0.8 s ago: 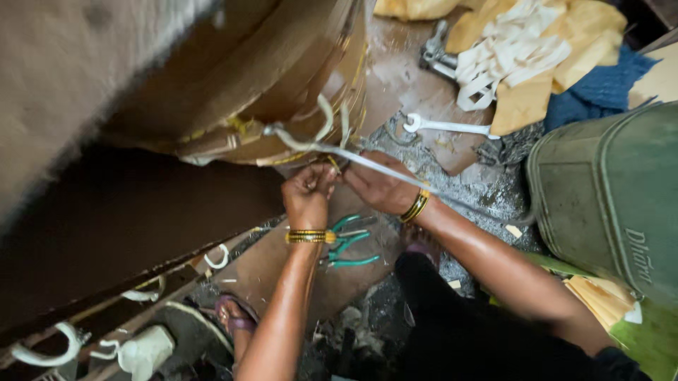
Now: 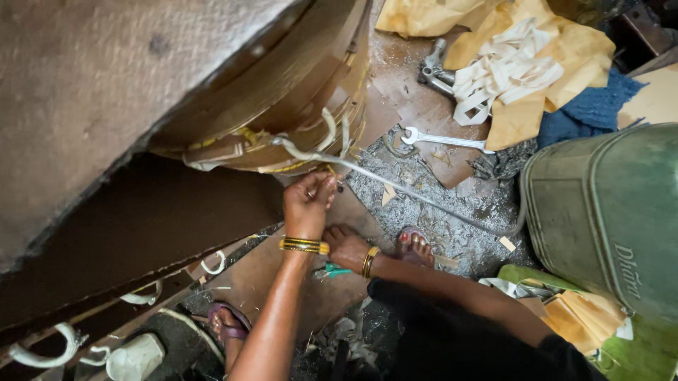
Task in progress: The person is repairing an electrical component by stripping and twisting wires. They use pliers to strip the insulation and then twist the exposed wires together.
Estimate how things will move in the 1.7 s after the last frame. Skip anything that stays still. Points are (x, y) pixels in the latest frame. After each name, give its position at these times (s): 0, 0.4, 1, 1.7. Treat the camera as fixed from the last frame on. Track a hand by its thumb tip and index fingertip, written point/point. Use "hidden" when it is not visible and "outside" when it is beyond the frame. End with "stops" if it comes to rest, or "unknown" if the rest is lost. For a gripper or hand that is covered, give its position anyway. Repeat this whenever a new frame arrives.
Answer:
green-handled pliers: (340, 232) (340, 231) (378, 208) (366, 185)
right hand: (333, 256)/(329, 244) (356, 248)/(353, 231) (373, 219)/(366, 214) (372, 199)/(362, 196)

